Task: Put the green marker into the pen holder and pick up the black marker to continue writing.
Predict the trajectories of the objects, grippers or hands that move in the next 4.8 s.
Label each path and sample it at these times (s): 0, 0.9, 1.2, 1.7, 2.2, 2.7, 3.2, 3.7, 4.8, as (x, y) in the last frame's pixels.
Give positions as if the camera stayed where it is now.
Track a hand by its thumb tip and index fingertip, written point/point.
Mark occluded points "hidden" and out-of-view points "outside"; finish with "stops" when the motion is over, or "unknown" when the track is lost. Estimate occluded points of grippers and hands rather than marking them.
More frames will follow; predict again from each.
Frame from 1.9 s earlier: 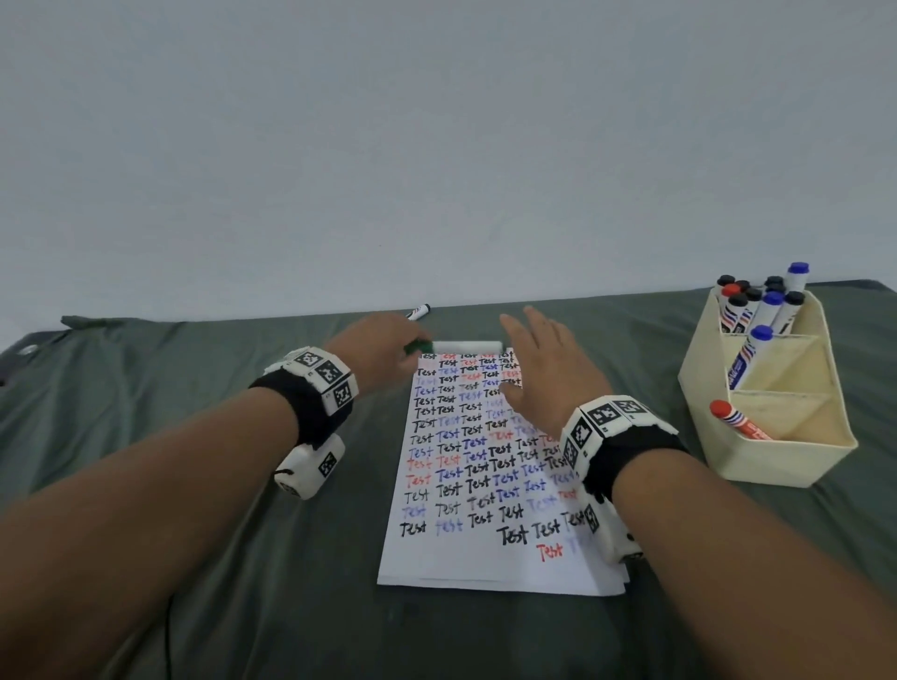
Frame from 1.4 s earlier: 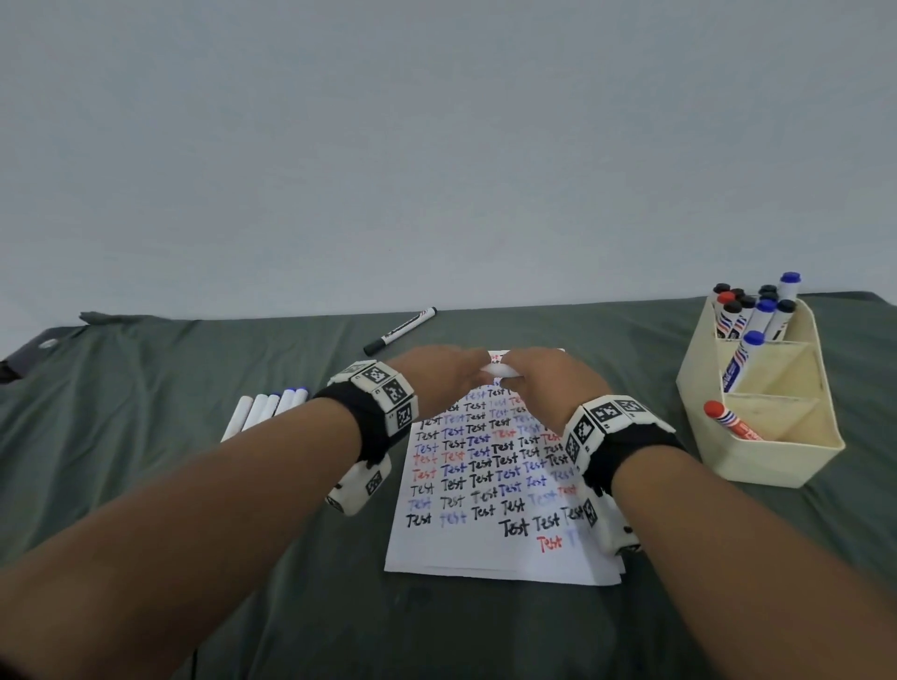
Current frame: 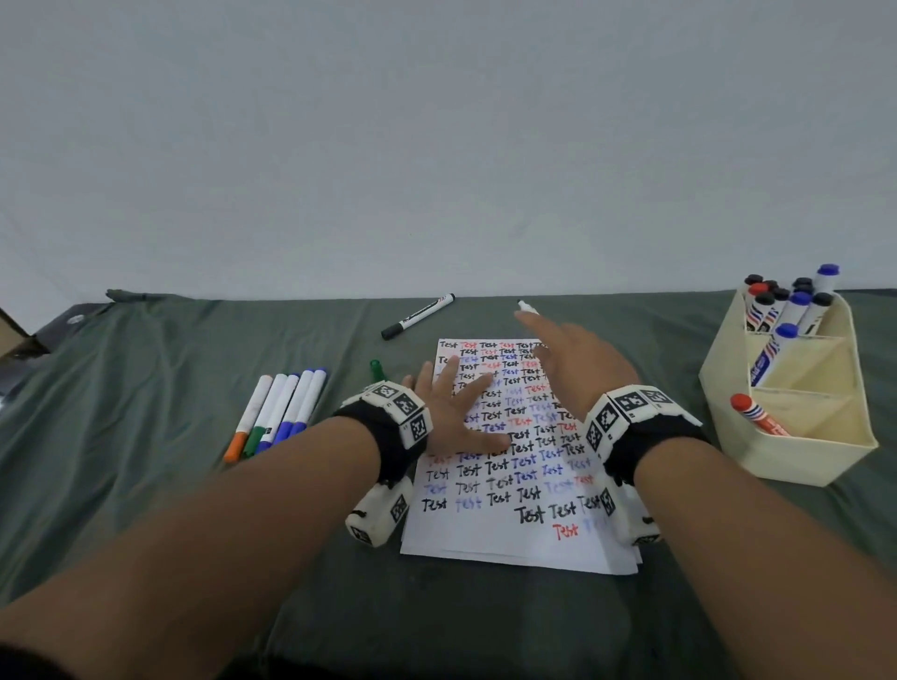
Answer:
green marker with white barrel: (530, 310) (616, 328) (608, 335) (604, 336) (606, 338) (609, 338) (616, 339) (617, 338) (609, 339)
right hand: (540, 345)/(518, 307) (586, 325)/(591, 328) (575, 344)/(581, 344) (575, 349)/(582, 348) (575, 350)/(579, 346) (580, 349)/(588, 347) (586, 351)/(590, 346) (582, 347)/(590, 346) (577, 349)/(586, 348)

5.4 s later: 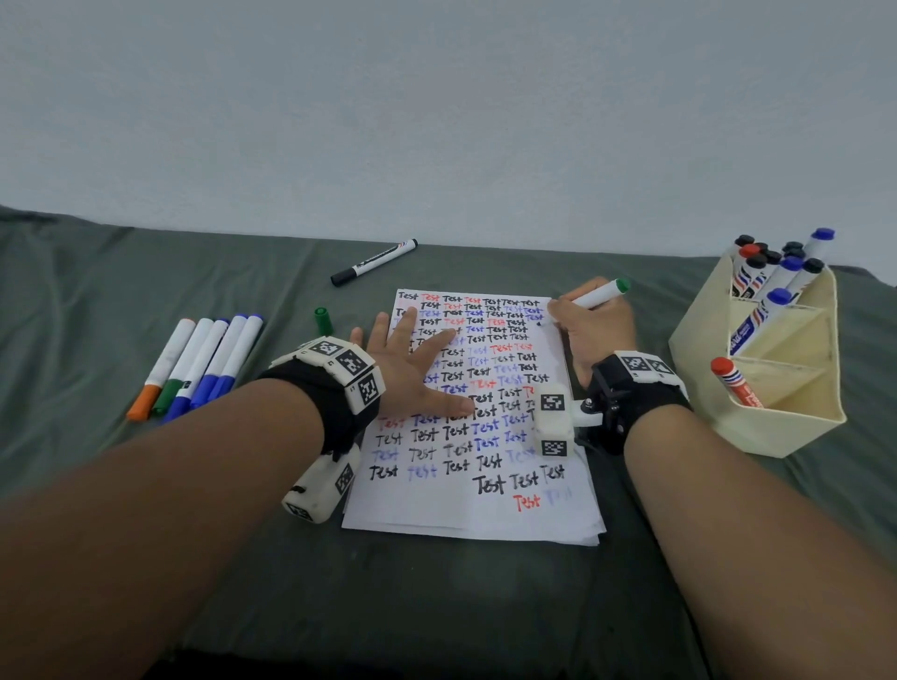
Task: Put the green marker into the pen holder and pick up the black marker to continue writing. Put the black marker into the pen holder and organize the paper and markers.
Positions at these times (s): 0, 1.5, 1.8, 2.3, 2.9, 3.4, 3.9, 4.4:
green marker with white barrel: (591, 299) (547, 301) (521, 333) (504, 335) (501, 336) (482, 351) (159, 322) hidden
green marker cap: (324, 320) (324, 320) (324, 320) (344, 315) (446, 329) hidden hidden hidden
left hand: (477, 407)/(451, 329) (476, 408)/(450, 330) (469, 402)/(450, 332) (333, 313)/(339, 309) (429, 324)/(437, 328) (437, 353)/(421, 351) (166, 336)/(146, 355) (146, 370)/(134, 377)
right hand: (553, 308)/(563, 305) (512, 299)/(511, 301) (512, 335)/(507, 326) (497, 346)/(498, 326) (495, 345)/(493, 324) (479, 358)/(482, 319) (456, 382)/(460, 345) (477, 390)/(479, 358)

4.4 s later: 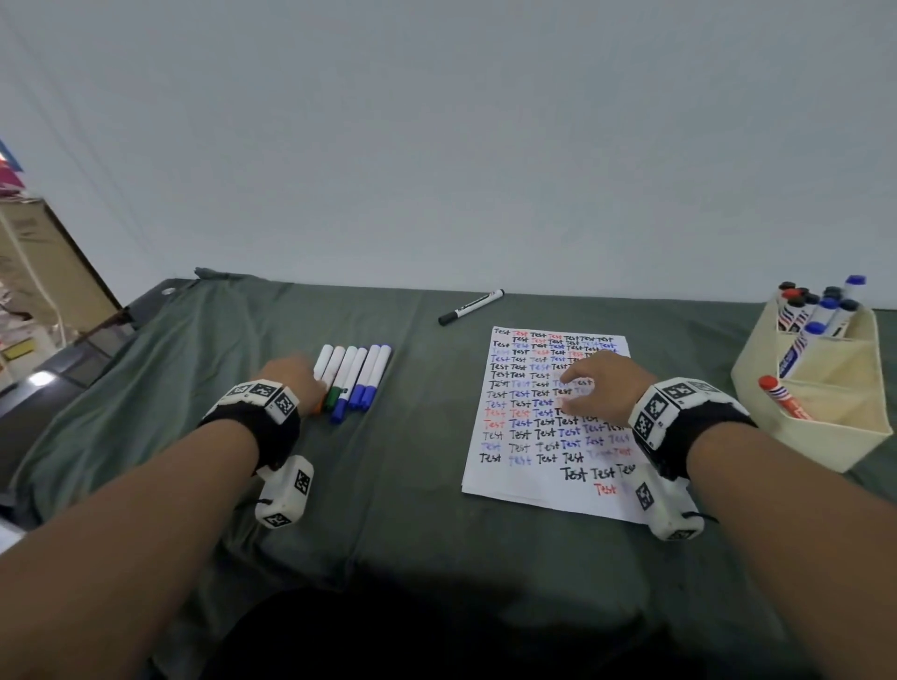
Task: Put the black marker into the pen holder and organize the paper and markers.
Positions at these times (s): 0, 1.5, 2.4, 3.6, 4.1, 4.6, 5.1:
black marker with printed barrel: (472, 306) (495, 306) (580, 357) (624, 307) (664, 309) (658, 327) (658, 329)
left hand: (317, 380)/(307, 385) (465, 316)/(467, 320) (483, 340)/(469, 305) (558, 437)/(541, 372) stops
right hand: (560, 404)/(561, 380) (570, 391)/(586, 341) (592, 368)/(607, 375) (605, 361)/(600, 311) (666, 287)/(655, 304) (621, 335)/(634, 331) (624, 335)/(635, 334)

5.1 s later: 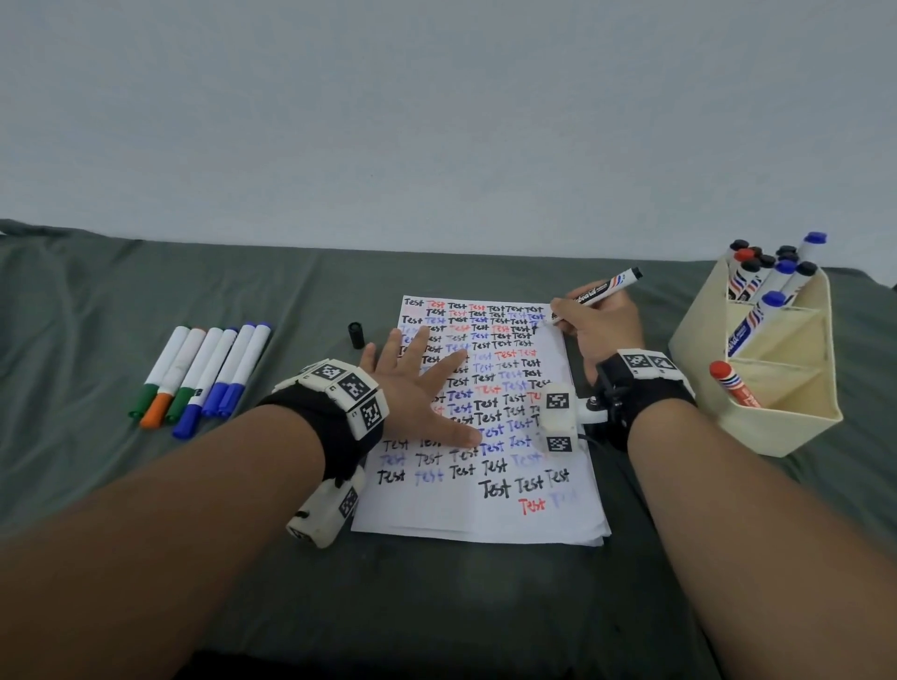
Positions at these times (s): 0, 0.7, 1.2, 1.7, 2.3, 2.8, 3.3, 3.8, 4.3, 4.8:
black marker with printed barrel: (594, 296) (599, 297) (605, 298) (610, 296) (600, 297) (596, 315) (568, 311) (569, 338) (539, 336) (528, 338)
black marker cap: (356, 335) (356, 335) (356, 335) (356, 335) (356, 335) (356, 335) (356, 335) (385, 327) (414, 319) (469, 333)
left hand: (484, 439)/(463, 351) (483, 441)/(463, 352) (482, 440)/(462, 351) (481, 441)/(462, 351) (483, 441)/(462, 349) (484, 437)/(462, 350) (483, 439)/(462, 351) (433, 360)/(426, 312) (409, 322)/(409, 313) (455, 329)/(466, 331)
right hand: (556, 304)/(568, 303) (561, 306)/(575, 303) (568, 306)/(580, 302) (571, 303)/(583, 298) (550, 293)/(569, 292) (553, 315)/(566, 313) (531, 307)/(542, 306) (529, 343)/(541, 337) (534, 339)/(536, 330) (525, 337)/(525, 332)

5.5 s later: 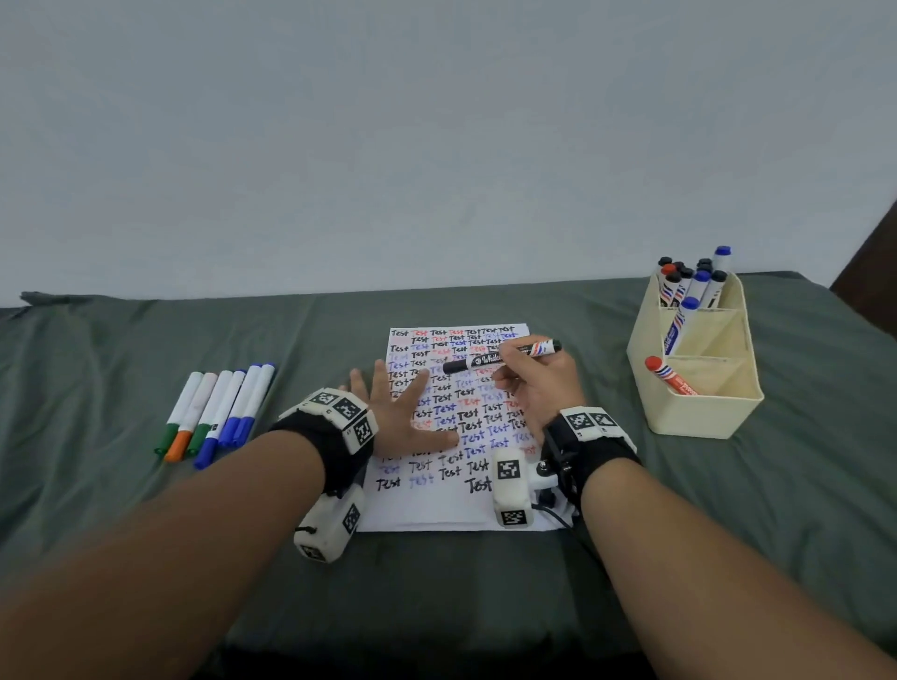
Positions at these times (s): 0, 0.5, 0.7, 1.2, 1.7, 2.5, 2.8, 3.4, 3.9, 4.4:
black marker with printed barrel: (502, 356) (589, 245) (726, 197) hidden hidden (607, 268) stops
black marker cap: (454, 366) (543, 293) (681, 259) hidden hidden hidden hidden hidden hidden hidden
cream pen holder with markers: (695, 356) (695, 356) (695, 356) (695, 356) (705, 358) (598, 295) (583, 281) (572, 267) (576, 274) (576, 274)
left hand: (457, 436)/(423, 371) (462, 436)/(423, 373) (463, 437)/(424, 373) (463, 438)/(424, 374) (462, 436)/(423, 373) (461, 435)/(422, 371) (460, 434)/(422, 370) (461, 436)/(422, 371) (460, 438)/(421, 371) (437, 408)/(389, 380)
right hand: (500, 350)/(501, 351) (592, 235)/(630, 168) (728, 187)/(771, 92) (703, 292)/(673, 309) (630, 376)/(780, 339) (568, 317)/(619, 303) (554, 304)/(602, 288) (547, 294)/(602, 273) (548, 315)/(623, 288) (536, 444)/(551, 438)

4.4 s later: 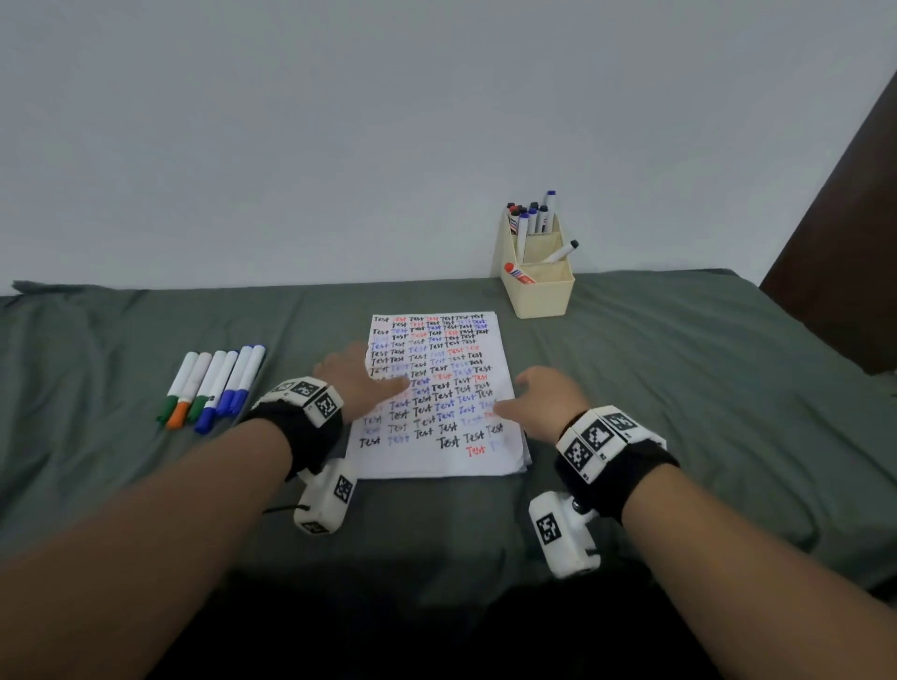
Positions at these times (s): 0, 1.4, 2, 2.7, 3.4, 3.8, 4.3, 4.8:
stack of paper covered in 'Test' writing: (436, 391) (441, 371) (445, 387) (447, 374) (429, 300) (435, 282) (437, 325) (438, 312)
left hand: (413, 379)/(371, 357) (389, 397)/(373, 403) (397, 416)/(380, 404) (376, 422)/(385, 404) (359, 366)/(352, 320) (363, 360)/(357, 325) (348, 352)/(351, 327) (356, 374)/(378, 318)
right hand: (497, 407)/(511, 404) (499, 421)/(504, 392) (515, 440)/(506, 387) (511, 441)/(504, 380) (499, 360)/(499, 333) (499, 369)/(505, 347) (511, 353)/(507, 329) (511, 383)/(493, 346)

